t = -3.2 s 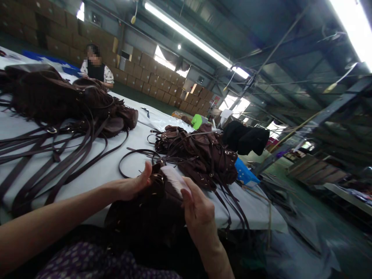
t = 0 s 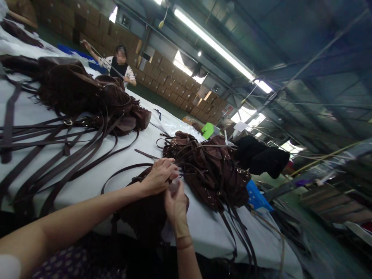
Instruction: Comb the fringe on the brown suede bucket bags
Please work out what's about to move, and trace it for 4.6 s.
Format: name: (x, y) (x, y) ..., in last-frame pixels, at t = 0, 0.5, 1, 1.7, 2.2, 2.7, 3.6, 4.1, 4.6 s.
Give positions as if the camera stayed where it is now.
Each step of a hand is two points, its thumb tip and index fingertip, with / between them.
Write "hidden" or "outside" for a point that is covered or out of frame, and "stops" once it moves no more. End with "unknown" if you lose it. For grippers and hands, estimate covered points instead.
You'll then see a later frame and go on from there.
brown suede fringed bucket bag: (151, 208) (154, 208) (152, 217) (159, 208) (152, 214) (150, 224) (148, 201) (149, 195) (139, 196)
pale lilac plastic comb: (174, 188) (170, 199) (158, 206) (185, 206) (183, 217) (193, 218) (164, 212) (172, 218) (158, 229)
left hand: (176, 174)/(179, 171) (159, 192)/(165, 159) (163, 185)/(163, 185) (168, 179)/(168, 180) (180, 204)/(174, 198) (180, 184)/(173, 186) (190, 193)/(184, 190) (181, 175)/(179, 176) (177, 189)/(179, 192)
right hand: (168, 186)/(175, 179) (174, 185)/(165, 192) (158, 209)/(152, 205) (184, 209)/(186, 208) (181, 222)/(179, 223) (187, 222)/(191, 218) (184, 211)/(167, 200) (174, 216)/(172, 204) (161, 218)/(153, 212)

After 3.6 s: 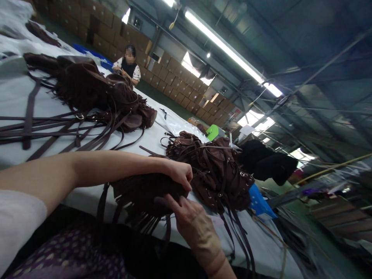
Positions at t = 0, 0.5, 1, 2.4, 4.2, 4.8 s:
brown suede fringed bucket bag: (149, 192) (150, 188) (141, 189) (161, 183) (167, 206) (164, 214)
pale lilac plastic comb: (164, 203) (171, 210) (158, 217) (172, 207) (185, 220) (178, 243)
left hand: (190, 187)/(184, 185) (182, 171)/(180, 172) (177, 185)/(180, 188) (187, 165)/(178, 165) (181, 185)/(181, 189) (188, 196)/(197, 183)
right hand: (183, 204)/(167, 192) (173, 207)/(173, 197) (161, 207)/(154, 203) (181, 211)/(176, 200) (190, 222)/(184, 214) (185, 242)/(182, 230)

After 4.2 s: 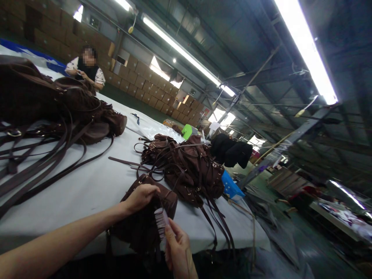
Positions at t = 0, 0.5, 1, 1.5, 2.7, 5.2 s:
brown suede fringed bucket bag: (144, 215) (140, 224) hidden hidden (139, 252) (123, 251)
pale lilac plastic comb: (162, 223) (156, 249) (157, 258) (158, 267) hidden (169, 247)
left hand: (156, 189)/(158, 192) (165, 198)/(172, 183) unknown
right hand: (165, 224)/(161, 218) (162, 246)/(160, 235) unknown

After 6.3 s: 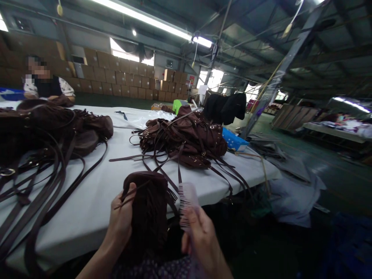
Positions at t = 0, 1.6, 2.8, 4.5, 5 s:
brown suede fringed bucket bag: (145, 213) (133, 181) (142, 164) (140, 187) (139, 188)
pale lilac plastic comb: (188, 205) (172, 228) (163, 231) (185, 204) (138, 207)
left hand: (138, 184)/(139, 188) (153, 144)/(154, 154) (157, 118)/(154, 124) (152, 172)/(149, 177) (138, 179)/(146, 179)
right hand: (187, 205)/(181, 213) (184, 224)/(174, 224) (161, 239)/(164, 228) (186, 191)/(186, 197) (145, 206)/(140, 201)

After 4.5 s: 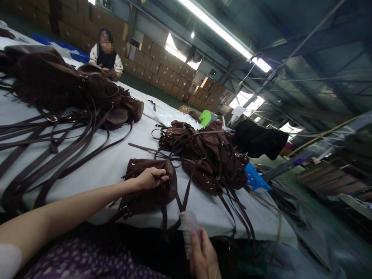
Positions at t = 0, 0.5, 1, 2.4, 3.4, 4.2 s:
brown suede fringed bucket bag: (149, 186) (148, 187) (154, 184) (152, 187) (158, 192) (157, 194)
pale lilac plastic comb: (189, 231) (142, 207) (132, 250) (152, 197) (163, 204) (153, 195)
left hand: (166, 177)/(160, 180) (151, 179)/(157, 180) (158, 188)/(164, 177) (138, 202)/(144, 182) (148, 219)/(159, 210) (135, 204)/(131, 194)
right hand: (196, 218)/(191, 222) (148, 210)/(145, 201) (151, 241)/(146, 235) (149, 200)/(153, 193) (167, 207)/(169, 195) (160, 197)/(157, 188)

